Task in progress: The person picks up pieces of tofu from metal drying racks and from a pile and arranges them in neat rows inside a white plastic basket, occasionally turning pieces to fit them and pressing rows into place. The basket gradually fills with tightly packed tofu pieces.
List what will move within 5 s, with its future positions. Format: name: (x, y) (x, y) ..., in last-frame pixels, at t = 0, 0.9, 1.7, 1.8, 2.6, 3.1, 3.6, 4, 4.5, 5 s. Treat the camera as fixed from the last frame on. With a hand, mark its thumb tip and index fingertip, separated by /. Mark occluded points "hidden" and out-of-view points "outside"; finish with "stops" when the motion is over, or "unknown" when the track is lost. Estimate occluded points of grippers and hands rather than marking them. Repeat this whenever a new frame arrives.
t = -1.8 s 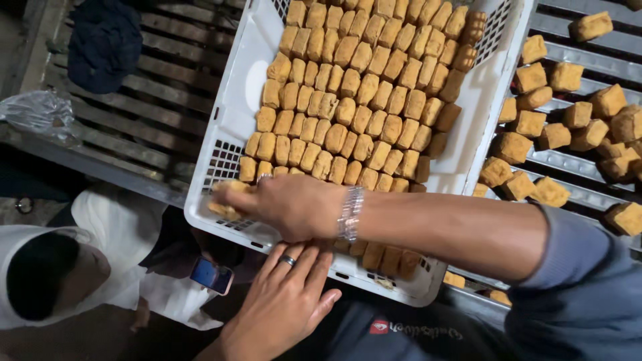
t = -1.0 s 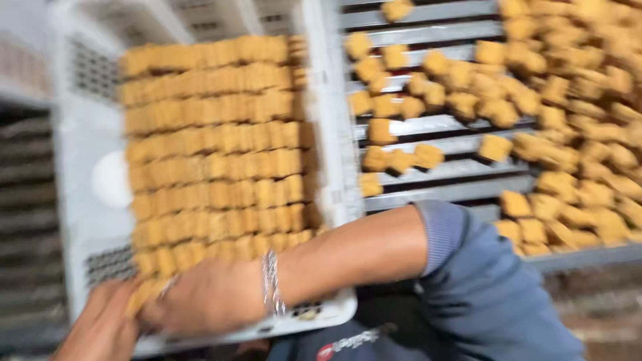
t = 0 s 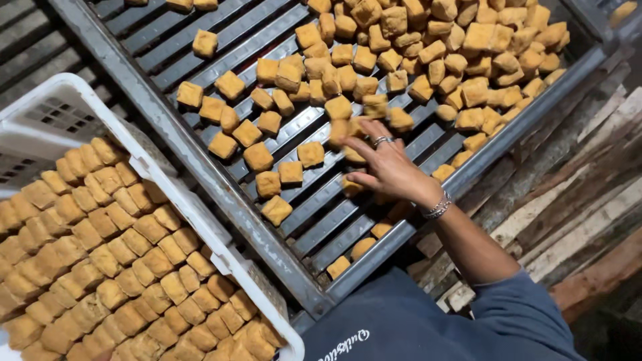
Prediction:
stack of fried tofu cubes: hidden (429, 121) (366, 101) (373, 92) (332, 106) (318, 120) (303, 150) (303, 150) (270, 159) (191, 320)
left hand: (103, 345)/(84, 325) (107, 321)/(84, 302) (115, 344)/(98, 327) (115, 348)/(99, 330) (125, 351)/(108, 333) (133, 348)/(115, 329) (126, 351)/(108, 327) (121, 347)/(104, 324) (106, 338)/(92, 317) (192, 348)/(178, 311)
right hand: (355, 174)/(353, 136) (430, 125)/(436, 110) (365, 110)/(370, 95) (369, 108)/(375, 93) (328, 128)/(325, 91) (318, 152)/(306, 113) (312, 173)/(295, 146) (314, 174)/(302, 149) (283, 223)/(246, 167) (226, 329)/(218, 326)

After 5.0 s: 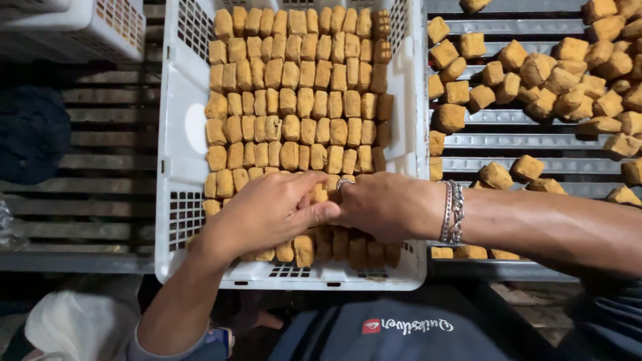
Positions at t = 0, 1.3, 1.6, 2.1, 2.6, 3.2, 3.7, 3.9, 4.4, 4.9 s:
stack of fried tofu cubes: (323, 197) (347, 221) stops
stack of fried tofu cubes: hidden (531, 230) (561, 187) (518, 168) (603, 172) (533, 208) (551, 163) (540, 166) (483, 201) (462, 120)
left hand: (335, 212)/(325, 182) (269, 246)/(269, 208) (268, 234)/(264, 200) (268, 229)/(263, 193) (262, 237)/(252, 198) (267, 236)/(262, 198) (270, 230)/(265, 191) (273, 226)/(267, 186) (279, 199)/(265, 162) (273, 162)/(260, 134)
right hand: (344, 224)/(334, 218) (510, 247)/(535, 239) (543, 215)/(569, 198) (496, 174)/(515, 167) (567, 185)/(601, 173) (520, 233)/(530, 213) (516, 190)/(547, 159) (505, 201)/(539, 169) (481, 224)/(481, 211) (437, 197)/(489, 104)

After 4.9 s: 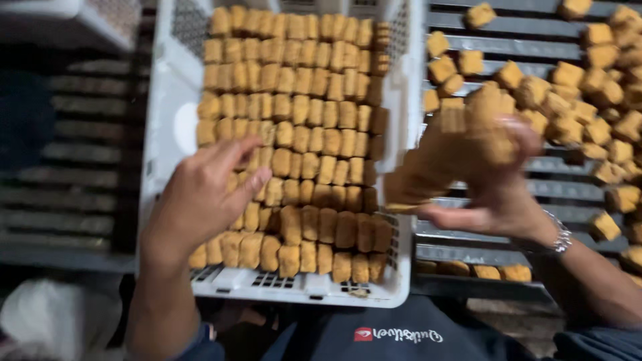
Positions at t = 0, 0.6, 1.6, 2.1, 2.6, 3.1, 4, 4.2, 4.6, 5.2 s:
stack of fried tofu cubes: (453, 147) (209, 188) (198, 216) (186, 216) stops
stack of fried tofu cubes: hidden hidden hidden hidden hidden (557, 236) (550, 175) (551, 168) (516, 178) (476, 117)
left hand: (264, 171)/(252, 141) (212, 184)/(205, 187) (286, 233)/(278, 212) (268, 220)/(269, 195) (255, 184)/(256, 160) (238, 197)/(237, 173) (244, 201)/(243, 178) (251, 202)/(248, 179) (259, 209)/(258, 182) (272, 211)/(273, 180)
right hand: (425, 214)/(482, 129) (252, 224)/(255, 221) (306, 243)/(296, 223) (450, 82)/(472, 51) (505, 199)/(515, 172) (550, 250)/(560, 236) (523, 190)/(560, 173) (523, 188)/(563, 163) (487, 195)/(511, 172) (442, 142)/(492, 111)

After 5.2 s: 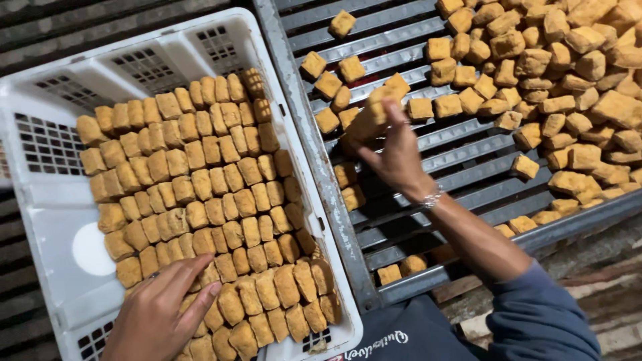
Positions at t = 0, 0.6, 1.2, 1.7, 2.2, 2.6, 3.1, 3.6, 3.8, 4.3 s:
stack of fried tofu cubes: (371, 117) (369, 99) (231, 249) (258, 256) stops
stack of fried tofu cubes: hidden hidden hidden hidden hidden hidden hidden (465, 129) (464, 129) (476, 101)
left hand: (217, 287)/(207, 256) (238, 276)/(230, 251) (227, 241)/(217, 220) (233, 263)/(224, 243) (228, 274)/(215, 245) (221, 276)/(207, 246) (213, 284)/(200, 254) (210, 277)/(194, 252) (210, 275)/(193, 250) (215, 281)/(197, 255)
right hand: (358, 146)/(383, 106) (354, 130)/(380, 75) (297, 248)/(250, 247) (273, 256)/(263, 239) (334, 137)/(322, 130) (322, 149)/(311, 109) (397, 125)/(394, 99) (465, 146)/(463, 130) (471, 150)/(466, 135) (465, 112)/(484, 91)

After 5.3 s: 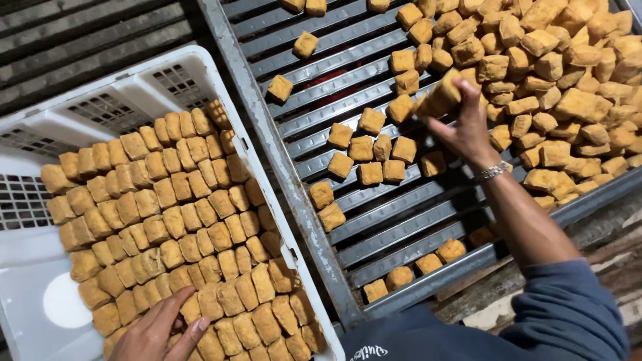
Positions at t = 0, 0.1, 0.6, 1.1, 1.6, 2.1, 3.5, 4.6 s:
stack of fried tofu cubes: (444, 94) (418, 93) (415, 134) (434, 103) (122, 279) (106, 330) (132, 318) (145, 329)
stack of fried tofu cubes: hidden hidden hidden hidden hidden hidden (410, 167) (366, 144)
left hand: (206, 319)/(190, 285) (206, 319)/(190, 285) (207, 320)/(191, 282) (207, 311)/(186, 274) (18, 315)/(26, 300) (84, 313)/(92, 305) (173, 297)/(158, 308) (164, 318)/(146, 299)
right hand: (420, 121)/(445, 84) (404, 113)/(431, 74) (410, 158)/(430, 118) (416, 133)/(471, 66) (190, 293)/(86, 260) (193, 320)/(190, 305) (413, 173)/(412, 156) (369, 162)/(366, 143)

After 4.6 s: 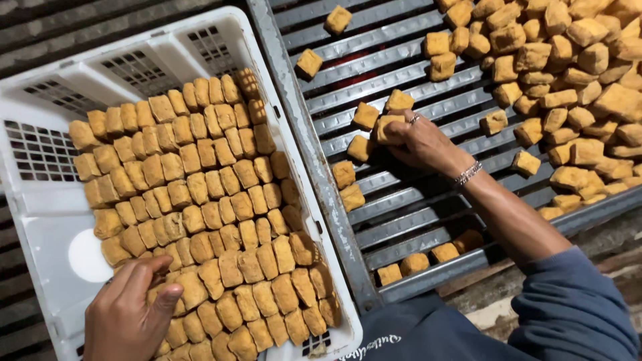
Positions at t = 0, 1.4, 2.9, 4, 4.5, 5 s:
stack of fried tofu cubes: (390, 129) (380, 97) (236, 217) (251, 222) stops
loose clump of fried tofu cubes: hidden hidden hidden (522, 23) (510, 46) (507, 42)
left hand: (181, 282)/(164, 263) (195, 277)/(175, 262) (220, 220)/(218, 211) (224, 221)/(211, 206) (220, 227)/(205, 208) (214, 229)/(197, 216)
right hand: (390, 149)/(391, 128) (368, 124)/(383, 85) (247, 220)/(249, 217) (324, 110)/(319, 76) (467, 74)/(501, 44) (485, 35)/(517, 22)

